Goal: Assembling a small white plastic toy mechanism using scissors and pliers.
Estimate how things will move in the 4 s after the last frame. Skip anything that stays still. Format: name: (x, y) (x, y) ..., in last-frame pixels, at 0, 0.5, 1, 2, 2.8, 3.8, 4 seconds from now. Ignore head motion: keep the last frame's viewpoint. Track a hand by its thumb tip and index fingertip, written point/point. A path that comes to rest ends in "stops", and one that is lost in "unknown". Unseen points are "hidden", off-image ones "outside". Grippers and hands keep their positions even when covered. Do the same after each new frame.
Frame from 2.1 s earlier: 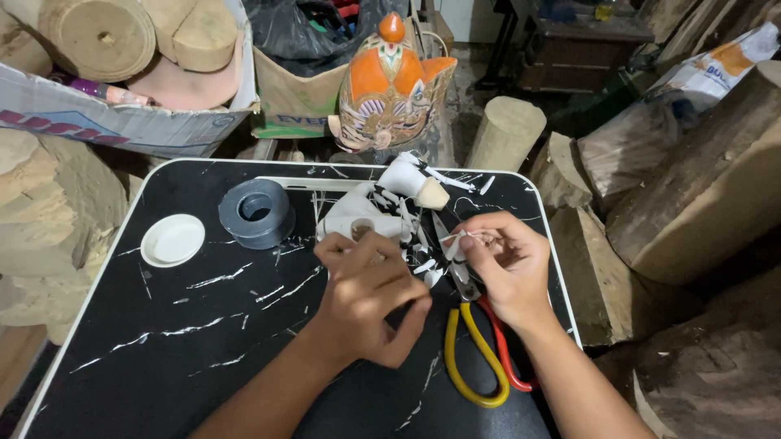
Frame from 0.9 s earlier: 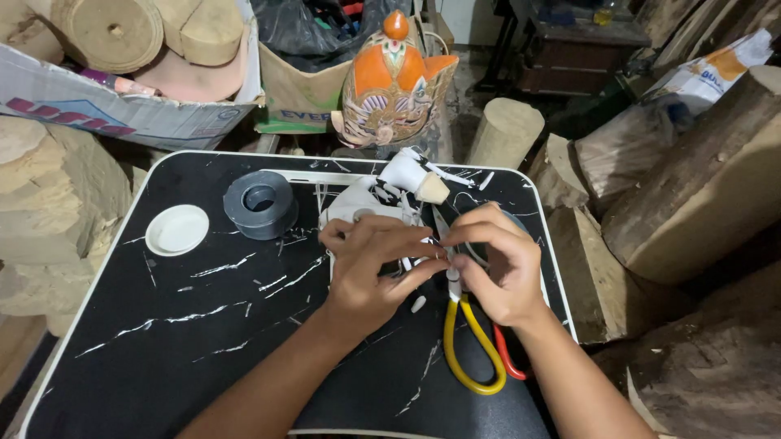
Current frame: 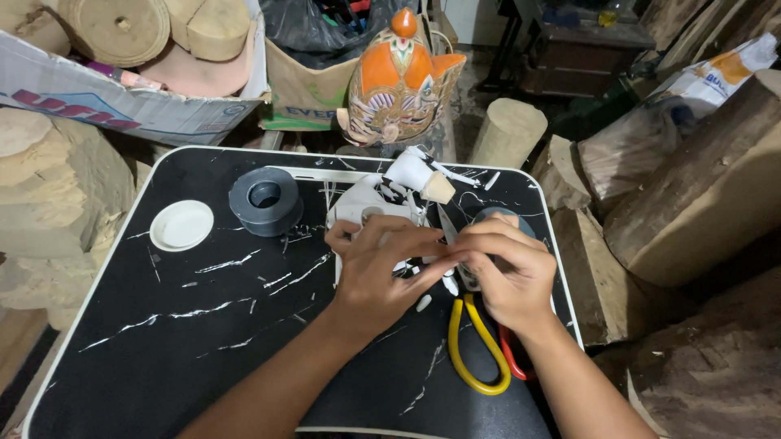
left hand: (454, 248)/(440, 226) (460, 263)/(447, 262) (440, 251)/(447, 251) (440, 243)/(442, 250) (441, 241)/(445, 245) (442, 235)/(442, 243) (445, 237)/(438, 241)
right hand: (462, 249)/(451, 254) (454, 240)/(458, 233) (447, 268)/(453, 270) (453, 254)/(450, 254) (452, 240)/(455, 239) stops

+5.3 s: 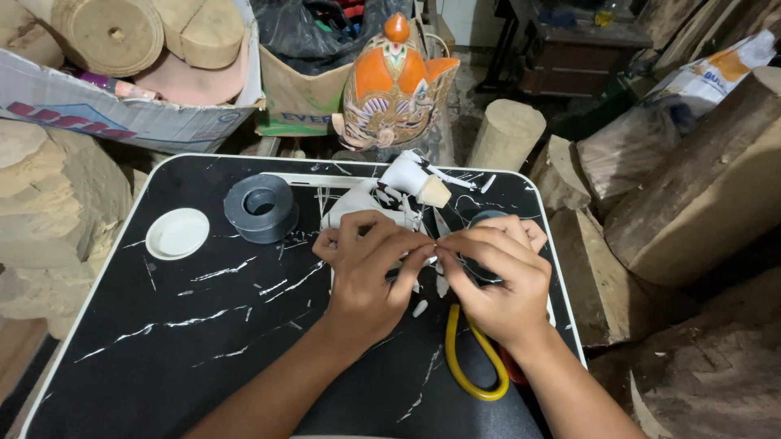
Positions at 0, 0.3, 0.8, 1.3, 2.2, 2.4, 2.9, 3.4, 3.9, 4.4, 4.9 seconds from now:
small white jointed puppet arm: (441, 280) (424, 300) (423, 298) (447, 274) (444, 277) (443, 270) (416, 271) (405, 266) (409, 266) (401, 257) (399, 256)
thin white string: (436, 246) (442, 248) (446, 249) (450, 251) (443, 248) (447, 246) (456, 241) (444, 243) (450, 231) (442, 234) (439, 232)
left hand: (431, 240)/(432, 240) (437, 244)/(437, 244) (440, 241)/(437, 240) (441, 246)/(446, 249) (441, 252)/(440, 236) (440, 249)/(439, 237) (443, 247)/(439, 245) (439, 241)/(438, 233) (433, 237)/(437, 242) (415, 239)/(421, 245) (415, 239)/(417, 244)
right hand: (441, 245)/(442, 244) (448, 243)/(451, 245) (450, 241)/(449, 244) (461, 244)/(456, 243) (447, 246)/(444, 247) (454, 242)/(447, 244) (472, 231)/(465, 234) (457, 236)/(448, 231) (470, 222)/(460, 216) (479, 316)/(519, 302) (476, 349)/(494, 296)

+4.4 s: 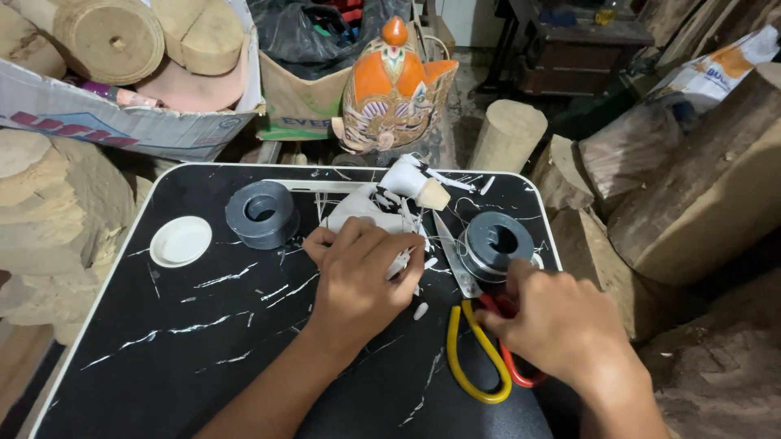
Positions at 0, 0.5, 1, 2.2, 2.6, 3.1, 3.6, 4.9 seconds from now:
scissors with yellow and red handles: (473, 307) (473, 311) (488, 323) (515, 340) (515, 345) (510, 334) (519, 339) (492, 333)
small white jointed puppet arm: (399, 262) (397, 261) (398, 256) (407, 263) (405, 264) (405, 266) (396, 261) (413, 287)
right hand: (479, 320)/(519, 305) (476, 353)/(494, 299) (504, 353)/(493, 325) (547, 347)/(493, 356) (583, 358)/(491, 357) (568, 353)/(495, 350) (597, 352)/(498, 354) (485, 362)/(503, 337)

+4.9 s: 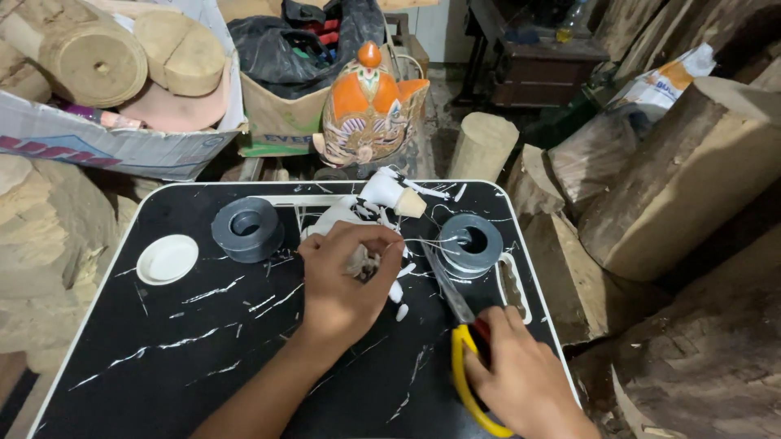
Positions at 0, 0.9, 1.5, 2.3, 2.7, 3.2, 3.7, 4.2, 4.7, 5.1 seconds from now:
scissors with yellow and red handles: (469, 327) (456, 317) stops
white puppet torso with wooden base: (342, 219) (342, 219) (342, 219) (342, 219) (342, 219) (342, 219) (296, 295) (285, 308) stops
small white jointed puppet arm: (393, 285) (392, 275) (420, 294) (435, 285) (435, 277) (418, 275) (433, 265) (419, 282) (417, 281) (408, 289)
thin white string: (427, 240) (416, 242) (429, 257) (442, 230) (418, 232) (423, 236) (429, 238) (420, 245) stops
left hand: (400, 249)/(400, 245) (398, 249)/(399, 246) (417, 262)/(418, 260) (433, 256)/(429, 251) (422, 249)/(420, 247) (408, 249)/(408, 248) (415, 257)/(416, 254) (398, 243)/(399, 247) (405, 245)/(410, 243) (407, 248)/(409, 246)
right hand: (465, 356)/(481, 332) (455, 348)/(467, 303) (436, 265)/(425, 248) (429, 230)/(430, 225) (427, 251)/(421, 235) (430, 235)/(424, 231) (436, 231)/(433, 230) (429, 239)/(428, 233) (421, 255)/(425, 248) (420, 261)/(424, 256)

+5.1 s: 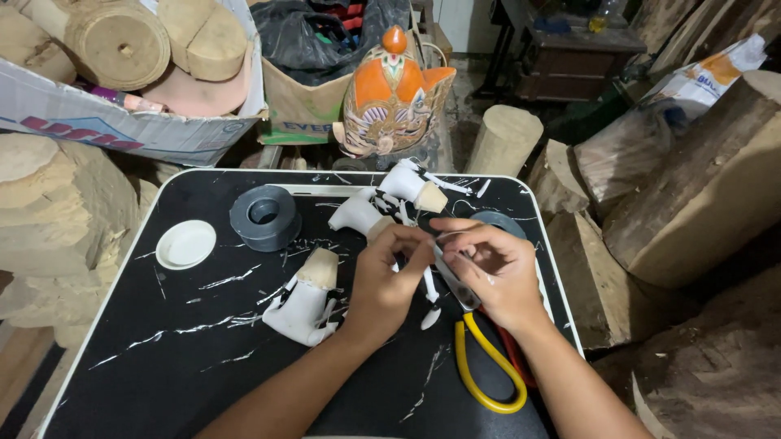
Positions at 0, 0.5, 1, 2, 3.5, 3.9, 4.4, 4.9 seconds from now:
small white jointed puppet arm: (430, 285) (452, 285) (453, 279) (460, 281) (459, 271) (457, 272) (445, 267) (440, 262)
thin white string: (442, 239) (453, 238) (452, 237) (426, 248) (422, 276) (420, 274) (419, 275) (423, 268)
left hand: (430, 242)/(432, 240) (447, 258)/(442, 250) (434, 245)/(438, 243) (432, 253)/(431, 243) (446, 245)/(435, 247) (434, 237)/(430, 262) (442, 247)/(432, 262) (440, 244)/(431, 255)
right hand: (443, 258)/(448, 252) (446, 253)/(451, 242) (453, 256)/(463, 205) (439, 261)/(440, 246) (471, 239)/(458, 249) (452, 259)/(446, 261) (457, 258)/(450, 260) (448, 260)/(441, 247)

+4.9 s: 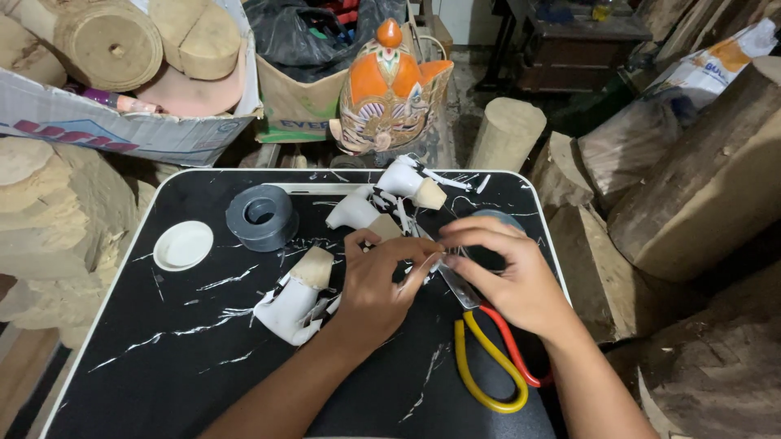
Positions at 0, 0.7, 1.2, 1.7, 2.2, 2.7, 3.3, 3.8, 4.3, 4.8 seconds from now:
small white jointed puppet arm: (438, 262) (441, 266) (437, 283) (422, 288) (429, 297) (452, 288) (452, 280) (431, 290) (430, 284) (447, 282)
thin white string: (421, 268) (423, 253) (414, 256) (441, 253) (440, 257) (453, 250) (439, 245) (421, 261) (405, 281) (408, 293)
left hand: (438, 244)/(428, 255) (427, 246)/(414, 255) (439, 252)/(415, 258) (432, 246)/(397, 226) (436, 264)/(422, 228) (443, 256)/(440, 239) (435, 252)/(415, 230) (430, 257)/(425, 245) (433, 246)/(424, 244) (441, 258)/(431, 254)
right hand: (447, 260)/(439, 246) (463, 241)/(460, 233) (454, 244)/(450, 237) (447, 258)/(449, 252) (445, 262)/(450, 263) (445, 257)/(453, 248) (453, 256)/(450, 240) (439, 272)/(435, 251) (449, 258)/(442, 247) (450, 258)/(447, 270)

